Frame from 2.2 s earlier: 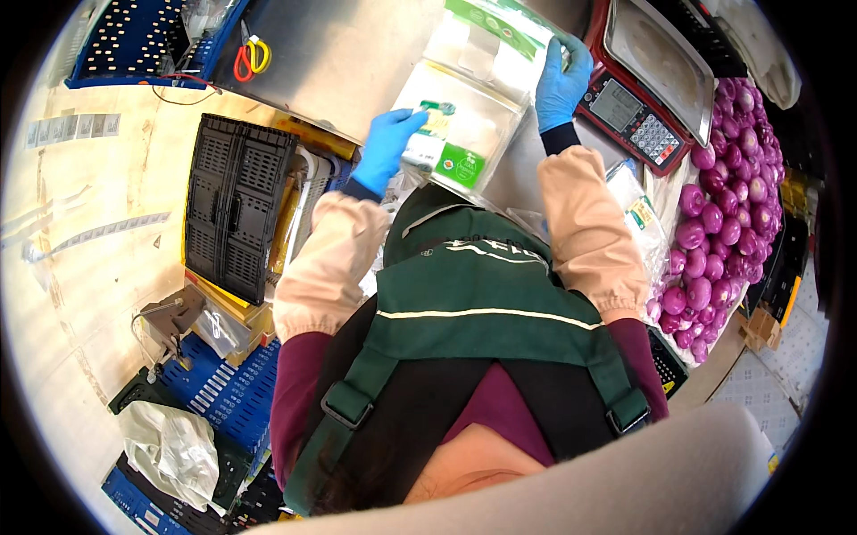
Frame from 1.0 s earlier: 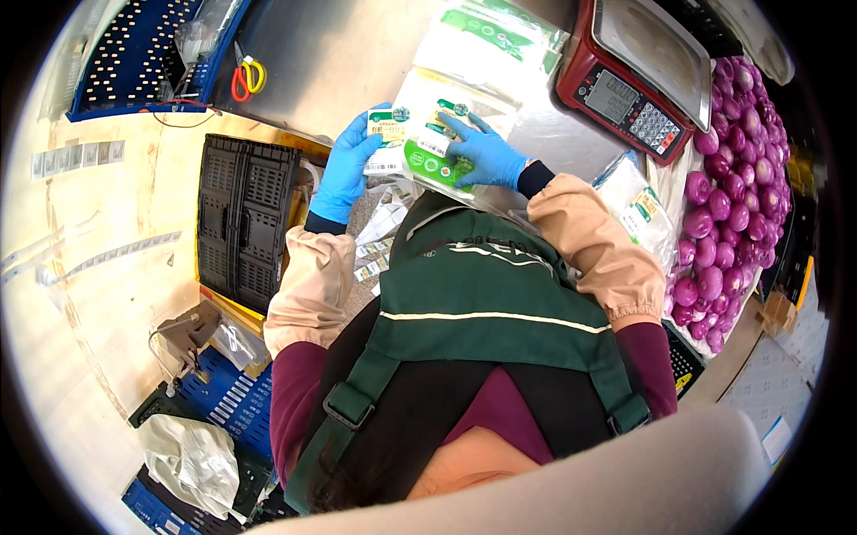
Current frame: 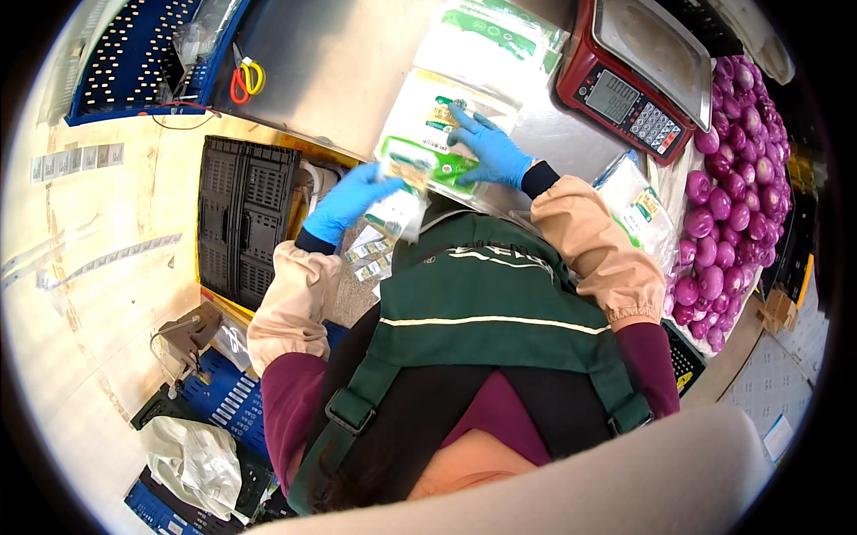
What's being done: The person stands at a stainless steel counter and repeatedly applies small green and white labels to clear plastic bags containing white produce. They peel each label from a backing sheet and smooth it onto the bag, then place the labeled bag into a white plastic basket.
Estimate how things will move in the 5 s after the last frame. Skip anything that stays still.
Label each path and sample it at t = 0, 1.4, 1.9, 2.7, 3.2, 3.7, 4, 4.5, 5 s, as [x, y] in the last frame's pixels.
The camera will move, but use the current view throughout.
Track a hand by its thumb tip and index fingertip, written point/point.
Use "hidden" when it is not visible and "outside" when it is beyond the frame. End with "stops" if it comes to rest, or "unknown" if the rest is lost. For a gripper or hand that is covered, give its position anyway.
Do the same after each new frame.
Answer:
folded strip of green and white labels: [402, 197] [392, 165] [439, 159] [390, 150] [435, 144] [381, 163] [383, 152] [438, 157] [379, 156]
clear bag with green band: hidden [448, 130] [482, 51] [482, 51] hidden hidden hidden hidden hidden
clear bag with green band: hidden hidden [448, 132] [448, 132] [486, 46] [483, 51] [483, 51] hidden hidden
clear bag with green band: hidden hidden hidden hidden [460, 133] [444, 132] [448, 127] [487, 51] [487, 51]
left hand: [396, 183]/[404, 175] [387, 157]/[393, 141] [445, 140]/[440, 146] [387, 144]/[392, 116] [435, 107]/[436, 115] [383, 170]/[389, 157] [381, 140]/[387, 119] [454, 146]/[449, 146] [374, 149]/[382, 136]
right hand: [460, 169]/[454, 142] [465, 135]/[463, 127] [468, 119]/[456, 103] [452, 169]/[453, 162] [503, 56]/[495, 44] [457, 169]/[453, 147] [465, 139]/[459, 132] [467, 126]/[460, 111] [461, 154]/[458, 146]

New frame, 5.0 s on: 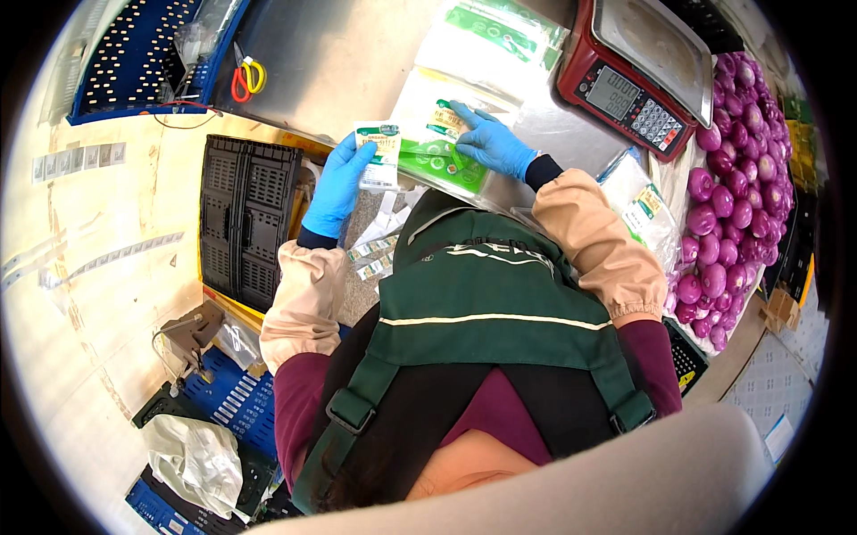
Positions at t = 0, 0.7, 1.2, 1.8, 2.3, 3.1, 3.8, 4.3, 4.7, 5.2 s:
folded strip of green and white labels: [379, 154] [420, 191] [400, 148] [415, 195] [400, 150] [373, 164] [440, 152] [372, 150] [395, 137] [438, 156]
clear bag with green band: [447, 128] [480, 48] [480, 48] hidden hidden hidden hidden hidden hidden hidden
clear bag with green band: hidden [438, 130] [450, 126] [482, 47] [482, 47] hidden hidden hidden hidden hidden
clear bag with green band: hidden hidden hidden [439, 129] [443, 100] [484, 51] hidden hidden hidden hidden
clear bag with green band: hidden hidden hidden hidden [453, 148] [445, 135] [484, 46] [484, 46] [484, 46] hidden
clear bag with green band: hidden hidden hidden hidden hidden hidden [446, 128] [445, 132] [452, 131] [487, 47]
left hand: [373, 146]/[382, 133] [421, 190]/[430, 184] [393, 146]/[397, 125] [416, 186]/[423, 180] [397, 144]/[403, 125] [377, 165]/[381, 150] [448, 143]/[450, 148] [367, 152]/[371, 137] [391, 132]/[394, 111] [452, 135]/[446, 136]
right hand: [461, 150]/[459, 143] [455, 145]/[451, 118] [464, 125]/[460, 116] [462, 151]/[455, 124] [477, 101]/[471, 99] [460, 156]/[455, 145] [464, 124]/[459, 106] [460, 146]/[457, 142] [462, 129]/[458, 129] [463, 119]/[459, 102]

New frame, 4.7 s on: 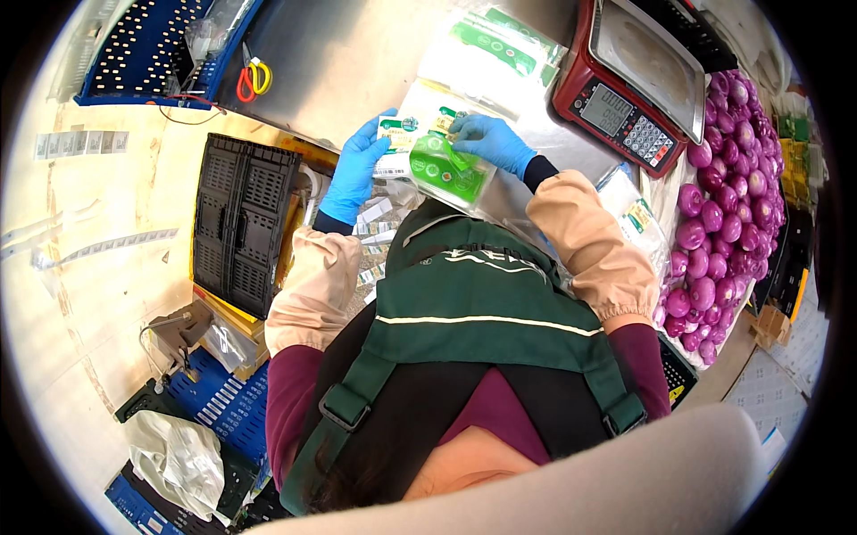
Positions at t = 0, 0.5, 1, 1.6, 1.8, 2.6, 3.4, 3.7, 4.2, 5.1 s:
folded strip of green and white labels: [395, 144] [435, 166] [390, 166] [428, 175] [399, 193] [437, 163] [429, 152] [439, 160] [383, 158] [385, 173]
clear bag with green band: [450, 142] [489, 62] [489, 62] hidden hidden hidden hidden hidden hidden hidden
clear bag with green band: hidden [451, 142] [448, 140] [485, 63] [485, 63] hidden hidden hidden hidden hidden
clear bag with green band: hidden hidden hidden hidden hidden [448, 141] [476, 57] [487, 64] [487, 64] hidden
clear bag with green band: hidden hidden hidden hidden hidden hidden [449, 144] [449, 144] [447, 143] [483, 64]
left hand: [391, 139]/[395, 120] [450, 146]/[444, 147] [384, 164]/[389, 147] [439, 173]/[441, 168] [395, 185]/[402, 177] [449, 138]/[444, 143] [430, 126]/[434, 126] [449, 158]/[446, 160] [382, 162]/[383, 144] [387, 177]/[394, 167]
right hand: [460, 140]/[456, 140] [462, 131]/[458, 115] [456, 165]/[458, 158] [461, 140]/[453, 123] [458, 173]/[454, 153] [468, 127]/[459, 114] [524, 55]/[518, 43] [465, 130]/[463, 115] [462, 158]/[461, 153] [457, 176]/[459, 156]

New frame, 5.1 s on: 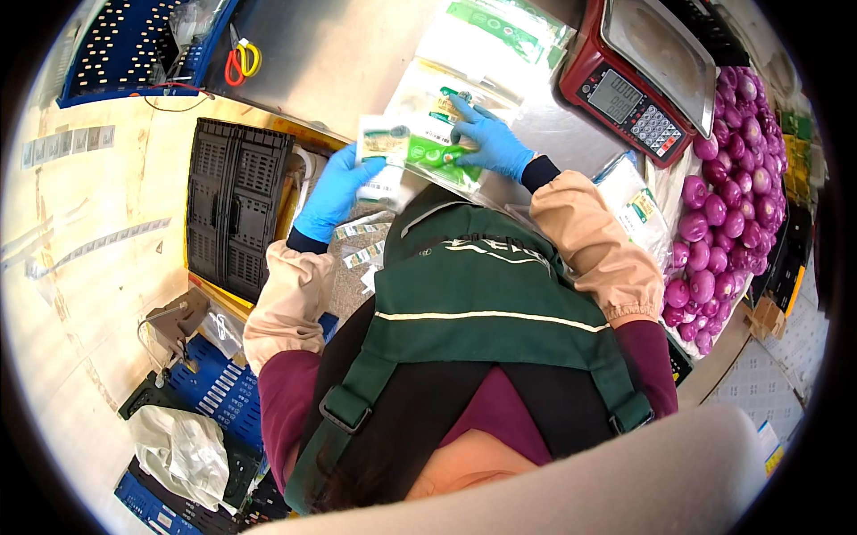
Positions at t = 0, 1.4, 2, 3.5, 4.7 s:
folded strip of green and white labels: [382, 158] [363, 138] [441, 137] [397, 180] [434, 132]
clear bag with green band: [441, 124] [487, 43] hidden hidden hidden
clear bag with green band: hidden [438, 123] [491, 39] hidden hidden
left hand: [384, 162]/[391, 151] [358, 136]/[365, 124] [450, 95]/[445, 106] [391, 173]/[399, 161] [443, 101]/[439, 109]
right hand: [457, 158]/[459, 138] [455, 152]/[460, 145] [470, 89]/[460, 68] [459, 158]/[457, 134] [466, 101]/[455, 87]

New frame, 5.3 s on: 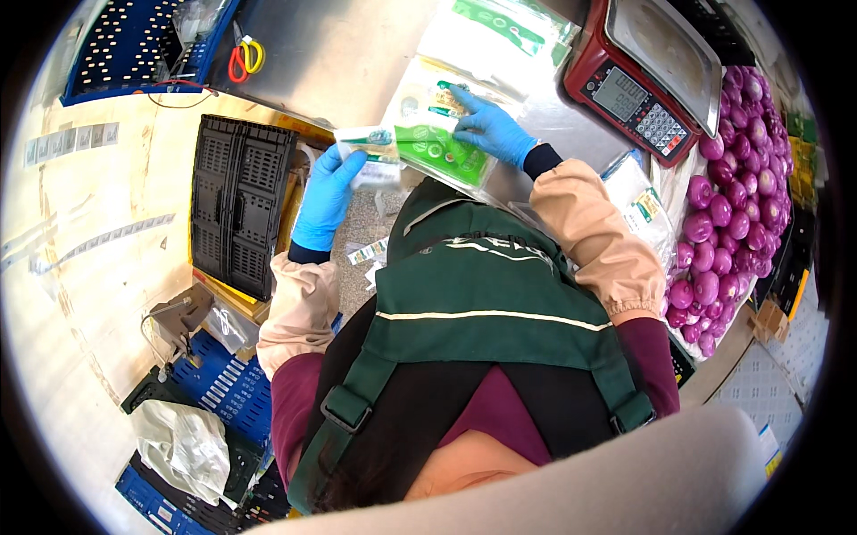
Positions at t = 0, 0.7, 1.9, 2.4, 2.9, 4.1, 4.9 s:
folded strip of green and white labels: [370, 156] [437, 136] [432, 166] [373, 139] [442, 133] [442, 125] [378, 152]
clear bag with green band: [446, 120] [494, 38] hidden hidden hidden hidden hidden
clear bag with green band: hidden hidden [440, 121] [445, 118] [492, 39] hidden hidden
left hand: [366, 162]/[365, 137] [451, 94]/[448, 99] [439, 155]/[440, 154] [369, 135]/[375, 120] [451, 95]/[447, 107] [448, 90]/[447, 97] [376, 146]/[380, 121]
right hand: [459, 139]/[460, 133] [466, 102]/[459, 82] [465, 117]/[460, 101] [461, 137]/[457, 129] [472, 99]/[467, 84] [473, 72]/[465, 57] [460, 125]/[459, 121]

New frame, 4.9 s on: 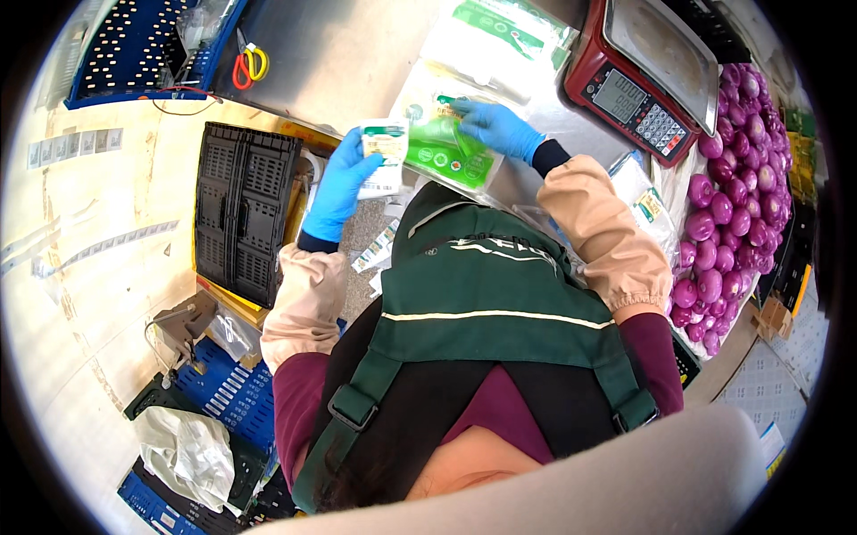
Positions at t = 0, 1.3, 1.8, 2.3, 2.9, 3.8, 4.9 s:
folded strip of green and white labels: [382, 158] [407, 146] [433, 155] [379, 157] [434, 143] [443, 159] hidden
clear wrapped pack of printed bags: [643, 207] [643, 207] [643, 207] [643, 207] [643, 207] [643, 207] [655, 248]
clear bag with green band: hidden [461, 52] [493, 40] [493, 40] hidden hidden hidden
clear bag with green band: hidden [448, 126] [448, 126] [447, 119] [491, 43] hidden hidden
left hand: [380, 152]/[383, 128] [403, 137]/[408, 123] [444, 152]/[444, 148] [374, 149]/[380, 129] [446, 130]/[445, 142] [440, 161]/[447, 143] [590, 208]/[586, 206]
right hand: [463, 130]/[461, 126] [499, 63]/[500, 55] [464, 116]/[459, 100] [460, 127]/[460, 120] [456, 122]/[455, 106] [676, 86]/[671, 71] [652, 238]/[638, 224]

